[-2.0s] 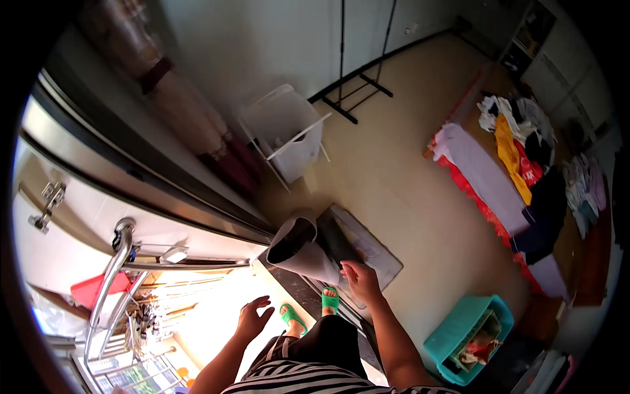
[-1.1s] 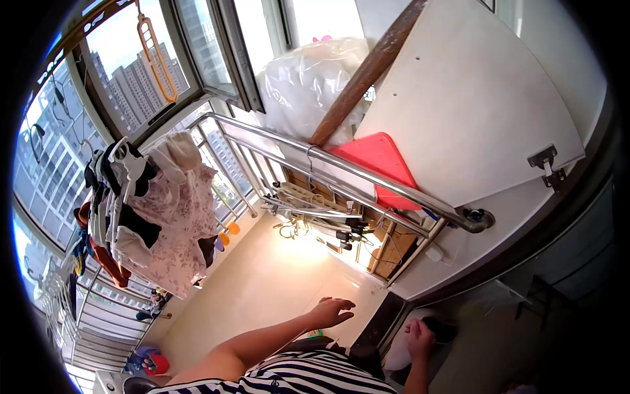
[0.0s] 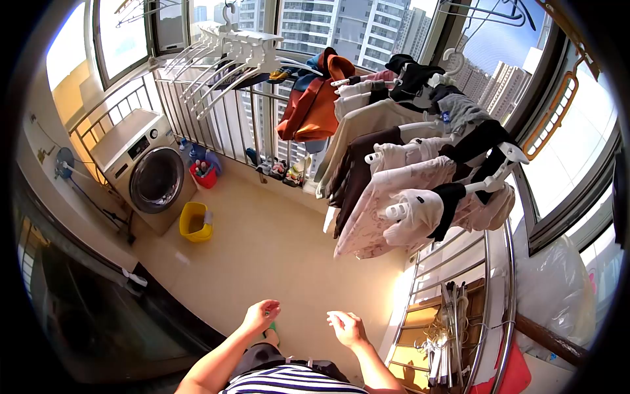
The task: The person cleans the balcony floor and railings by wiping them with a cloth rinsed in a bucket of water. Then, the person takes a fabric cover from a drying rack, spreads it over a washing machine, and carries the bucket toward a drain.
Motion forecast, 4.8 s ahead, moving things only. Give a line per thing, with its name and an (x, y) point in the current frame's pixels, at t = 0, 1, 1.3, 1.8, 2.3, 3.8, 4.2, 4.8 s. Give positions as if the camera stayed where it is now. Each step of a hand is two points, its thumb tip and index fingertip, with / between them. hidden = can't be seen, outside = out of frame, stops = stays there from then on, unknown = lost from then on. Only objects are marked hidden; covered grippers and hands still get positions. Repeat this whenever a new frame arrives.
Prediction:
blue and rust-red fabric cover: (313, 101) (313, 101) (329, 72) (330, 80) (315, 86) (113, 225) (89, 191) (78, 190)
left hand: (278, 308)/(276, 303) (236, 204)/(240, 205) (228, 209)/(231, 210) (235, 197)/(238, 197) (228, 206)/(232, 207) (117, 239)/(115, 235) (64, 191)/(65, 191) (58, 199)/(60, 198)
right hand: (330, 313)/(328, 311) (308, 110)/(317, 104) (325, 84)/(350, 82) (330, 94)/(343, 92) (311, 115)/(316, 115) (130, 211)/(136, 202) (112, 155)/(113, 164) (90, 184)/(92, 186)

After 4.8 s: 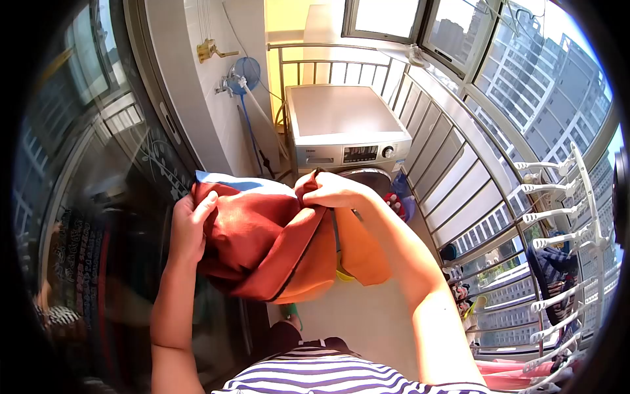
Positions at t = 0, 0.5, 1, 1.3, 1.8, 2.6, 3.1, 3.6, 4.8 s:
blue and rust-red fabric cover: (281, 236) (247, 143) (342, 78) (344, 142) (332, 124) (337, 121) (333, 100) (332, 115) (336, 108)
left hand: (214, 200)/(219, 196) (203, 160)/(202, 156) (290, 76)/(282, 74) (287, 131)/(286, 130) (284, 150)/(285, 152) (297, 118)/(301, 97) (270, 85)/(267, 85) (295, 110)/(287, 95) (286, 74)/(284, 77)
right hand: (300, 207)/(300, 208) (266, 72)/(271, 78) (451, 70)/(449, 69) (431, 139)/(434, 148) (426, 143)/(430, 147) (431, 131)/(430, 124) (417, 80)/(430, 90) (352, 150)/(363, 168) (470, 101)/(471, 99)

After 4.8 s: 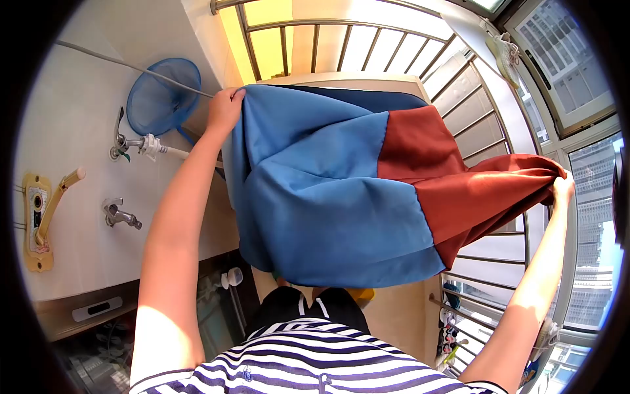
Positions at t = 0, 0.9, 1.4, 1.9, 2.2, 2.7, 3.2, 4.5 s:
blue and rust-red fabric cover: (364, 187) (363, 167) (376, 170) (406, 189) (385, 194) (360, 195) (358, 194) (381, 218)
left hand: (244, 87)/(242, 88) (298, 136)/(283, 113) (272, 128)/(267, 119) (305, 187)/(316, 183) (277, 91)/(279, 87) (294, 126)/(288, 129) (294, 118)/(286, 111) (180, 281)/(176, 267)
right hand: (561, 175)/(560, 166) (491, 236)/(490, 232) (498, 236)/(497, 232) (527, 208)/(525, 204) (524, 232)/(524, 223) (511, 257)/(508, 250) (505, 256)/(503, 244) (439, 257)/(438, 252)

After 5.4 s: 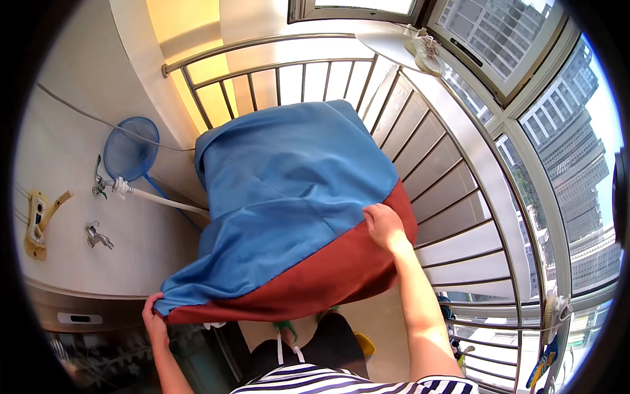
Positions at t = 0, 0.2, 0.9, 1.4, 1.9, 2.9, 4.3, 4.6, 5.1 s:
blue and rust-red fabric cover: (295, 212) (291, 201) (290, 183) (292, 199) (294, 210) (303, 221) (326, 209) (334, 208) (329, 198)
left hand: (158, 302)/(159, 293) (172, 317)/(173, 308) (187, 329)/(185, 320) (209, 322)/(212, 314) (215, 301)/(211, 293) (204, 280)/(202, 277) (228, 298)/(223, 289) (243, 254)/(236, 239) (284, 245)/(276, 227)
right hand: (367, 211)/(367, 209) (298, 140)/(292, 137) (366, 93)/(366, 96) (301, 133)/(300, 122) (360, 176)/(361, 158) (429, 235)/(428, 232) (411, 220)/(410, 218) (418, 222)/(411, 222) (391, 257)/(380, 259)

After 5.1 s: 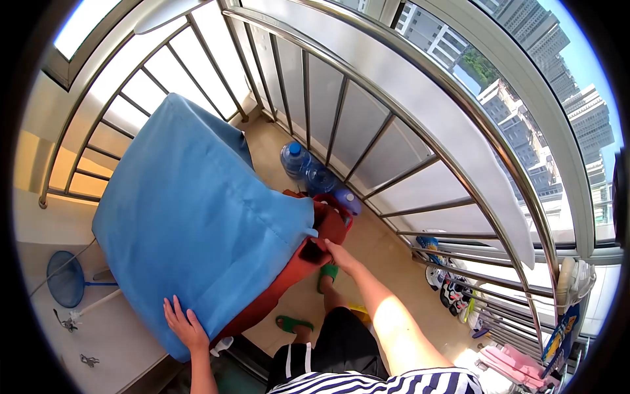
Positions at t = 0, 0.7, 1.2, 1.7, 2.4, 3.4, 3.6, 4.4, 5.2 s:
blue and rust-red fabric cover: (207, 231) (208, 226) (204, 227) (212, 225) (207, 240) (219, 229) (207, 247) (195, 253) (183, 259)
left hand: (184, 313)/(170, 299) (186, 323)/(171, 309) (186, 322)/(170, 308) (184, 318)/(170, 303) (218, 352)/(191, 337) unknown
right hand: (321, 247)/(313, 249) (327, 238)/(323, 232) (328, 248)/(327, 243) (409, 251)/(413, 253) (327, 230)/(332, 204) (332, 189)/(324, 196) (289, 182)/(278, 196) (336, 211)/(338, 205) (230, 193)/(225, 170)

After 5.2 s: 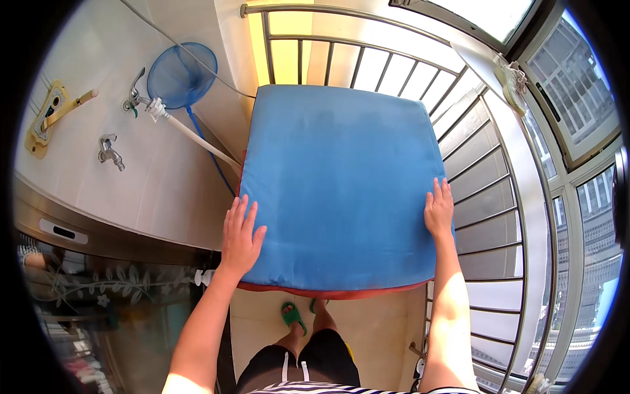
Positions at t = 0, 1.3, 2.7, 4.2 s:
blue and rust-red fabric cover: (340, 187) (344, 187) (344, 245) (344, 245)
yellow plastic bucket: (349, 352) (349, 352) (349, 352) (301, 349)
left hand: (265, 221)/(255, 197) (287, 276)/(279, 246) (309, 350)/(316, 335) (274, 348)/(272, 342)
right hand: (431, 189)/(437, 175) (429, 217)/(438, 201) (324, 391)/(331, 388) (316, 365)/(319, 363)

